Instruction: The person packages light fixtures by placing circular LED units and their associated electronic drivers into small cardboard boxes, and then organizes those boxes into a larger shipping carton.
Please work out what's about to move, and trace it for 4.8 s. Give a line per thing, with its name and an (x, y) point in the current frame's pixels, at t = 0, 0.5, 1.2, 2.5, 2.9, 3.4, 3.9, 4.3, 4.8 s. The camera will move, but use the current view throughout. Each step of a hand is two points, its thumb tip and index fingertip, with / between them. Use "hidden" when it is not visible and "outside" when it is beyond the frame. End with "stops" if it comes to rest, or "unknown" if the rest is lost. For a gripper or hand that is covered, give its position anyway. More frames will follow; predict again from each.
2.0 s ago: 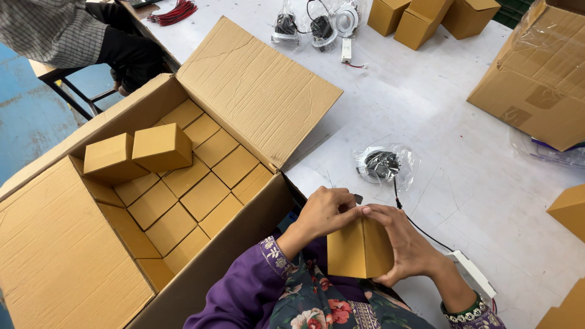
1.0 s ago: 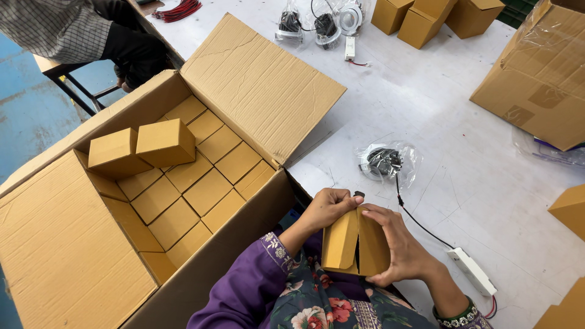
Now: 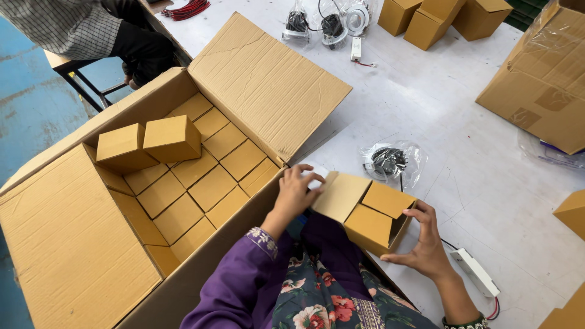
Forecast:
small brown cardboard box: (377, 218) (361, 190) (379, 207) (372, 198) stops
round LED light in plastic bag: (387, 161) (387, 161) (387, 161) (387, 161) (387, 161) (387, 161) (387, 161) (401, 161) (390, 164)
left hand: (322, 189)/(320, 179) (352, 205)/(353, 184) (374, 242)/(378, 227) (329, 196)/(331, 178) (317, 207)/(323, 177) (337, 214)/(330, 187) (317, 218)/(315, 204) (314, 234)/(315, 221) (323, 222)/(308, 200)
right hand: (382, 258)/(405, 210) (362, 228)/(385, 198) (383, 219)/(395, 200) (436, 202)/(438, 197) (336, 232)/(322, 206) (337, 212)/(340, 179) (431, 186)/(447, 156) (396, 181)/(405, 134) (390, 172)/(381, 151)

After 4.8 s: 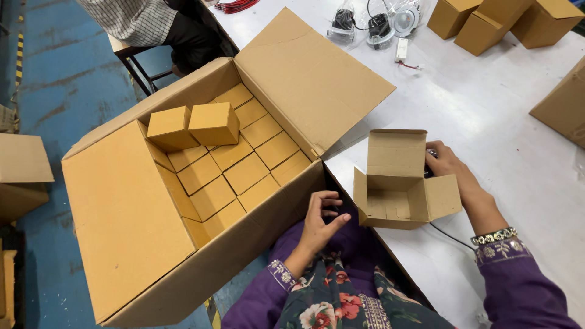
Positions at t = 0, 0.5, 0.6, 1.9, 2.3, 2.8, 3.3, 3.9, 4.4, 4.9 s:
small brown cardboard box: (396, 198) (398, 199) (398, 199) (426, 204) (426, 205) (429, 200) (433, 214) stops
round LED light in plastic bag: (431, 162) (502, 215) (507, 223) (500, 241) (513, 244) outside (457, 212) (439, 215) (436, 216) (445, 212)
left hand: (350, 217)/(337, 193) (376, 235)/(355, 171) (377, 234)/(361, 167) (408, 240)/(394, 178) (406, 237)/(394, 181) (412, 236)/(398, 180) (425, 252)/(418, 195) (427, 251)/(416, 193) (426, 252)/(415, 193) (427, 252)/(416, 198)
right hand: (424, 177)/(417, 154) (532, 241)/(508, 219) (537, 249)/(517, 228) (484, 249)/(517, 219) (495, 245)/(530, 230) outside (444, 218)/(472, 196) (431, 217)/(454, 197) (424, 218)/(446, 203) (435, 235)/(464, 203)

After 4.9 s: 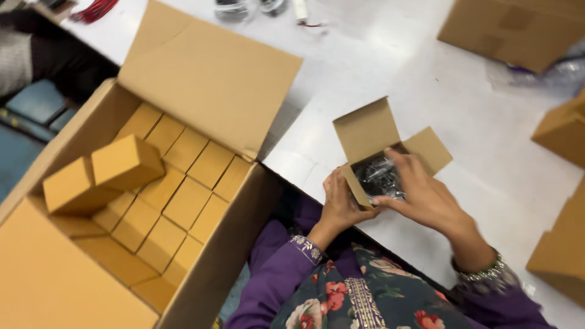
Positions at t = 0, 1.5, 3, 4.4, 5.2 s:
small brown cardboard box: (377, 175) (372, 177) (371, 177) (366, 177) (366, 183)
round LED light in plastic bag: (379, 177) (368, 179) (383, 190) hidden hidden
white LED driver with wires: hidden (437, 178) (436, 125) (398, 151) (358, 172)
left hand: (382, 212)/(354, 165) (325, 208)/(311, 175) (383, 189)/(379, 182) (393, 201)/(380, 182) (373, 210)/(381, 200)
right hand: (381, 198)/(396, 155) (445, 184)/(436, 172) (428, 139)/(451, 119) (388, 159)/(403, 141) (368, 171)/(360, 160)

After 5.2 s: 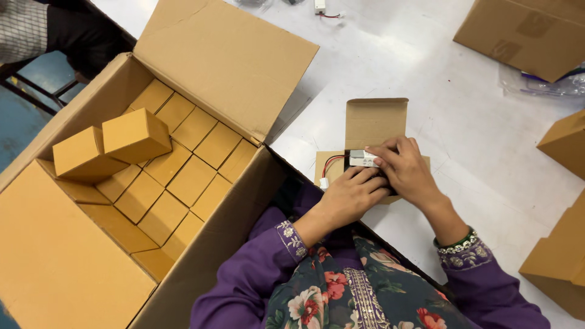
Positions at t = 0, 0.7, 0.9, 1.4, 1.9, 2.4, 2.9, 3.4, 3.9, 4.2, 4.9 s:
round LED light in plastic bag: hidden (359, 175) (367, 189) stops
left hand: (377, 198)/(386, 189) (378, 202)/(388, 194) (363, 190)/(368, 173) (340, 190)/(342, 171) (345, 186)/(341, 176) (342, 186)/(346, 184) (359, 213)/(356, 195) (363, 210)/(365, 194) (360, 199)/(360, 196) (361, 195)/(363, 191) (365, 199)/(360, 190)
right hand: (376, 159)/(369, 148) (377, 172)/(370, 153) (379, 167)/(372, 153) (381, 169)/(374, 163) (376, 173)/(370, 160) (374, 168)/(370, 162) (401, 184)/(401, 171) (399, 198)/(399, 190) (393, 190)/(390, 186) (384, 204)/(381, 197) (381, 202)/(384, 199)

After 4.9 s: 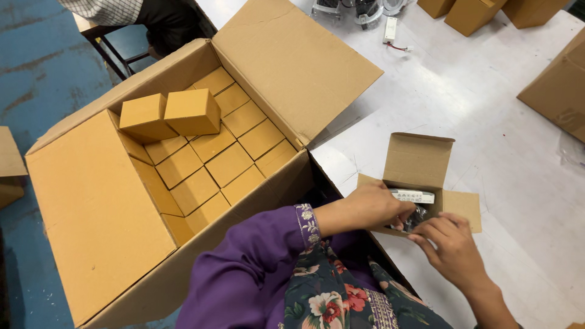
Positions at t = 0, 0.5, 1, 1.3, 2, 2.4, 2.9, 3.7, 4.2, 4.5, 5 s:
small brown cardboard box: (411, 207) (411, 209) (403, 208) (409, 207) (414, 209) (410, 209) (409, 209) (523, 221) hidden hidden hidden
white LED driver with wires: (412, 196) (416, 200) (395, 199) (401, 195) hidden hidden hidden hidden hidden hidden hidden
left hand: (402, 228)/(398, 217) (395, 230)/(398, 224) (385, 235)/(378, 225) (381, 209)/(382, 198) (390, 205)/(399, 185) (385, 225)/(391, 209) (383, 229)/(389, 221) (331, 196)/(332, 188) (250, 148)/(249, 143) (220, 123)/(206, 102) (211, 111)/(215, 78)
right hand: (418, 236)/(421, 233) (450, 216)/(450, 197) (415, 205)/(435, 177) (421, 205)/(429, 184) (434, 210)/(430, 202) (425, 246)/(429, 221) (420, 240)/(421, 231) (496, 239)/(514, 202) unknown

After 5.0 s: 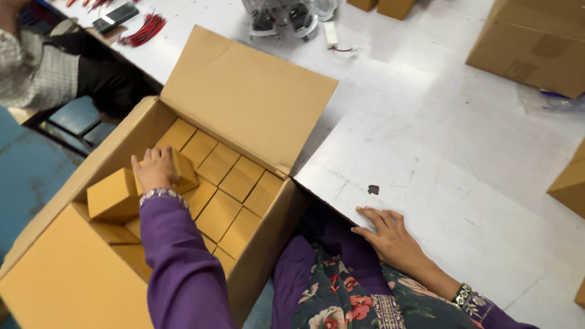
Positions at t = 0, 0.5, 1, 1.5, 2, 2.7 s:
small brown cardboard box: (167, 172) (337, 157) (376, 198) (405, 190) (443, 220) (424, 207)
left hand: (174, 176)/(167, 142) (313, 178)/(358, 168) (372, 213)/(382, 170) (381, 200)/(372, 169) (423, 247)/(423, 226) (402, 235)/(414, 224)
right hand: (370, 240)/(356, 227) (392, 214)/(399, 195) (404, 239)/(434, 180) (475, 189)/(490, 179) (483, 205)/(505, 179) (434, 247)/(458, 194)

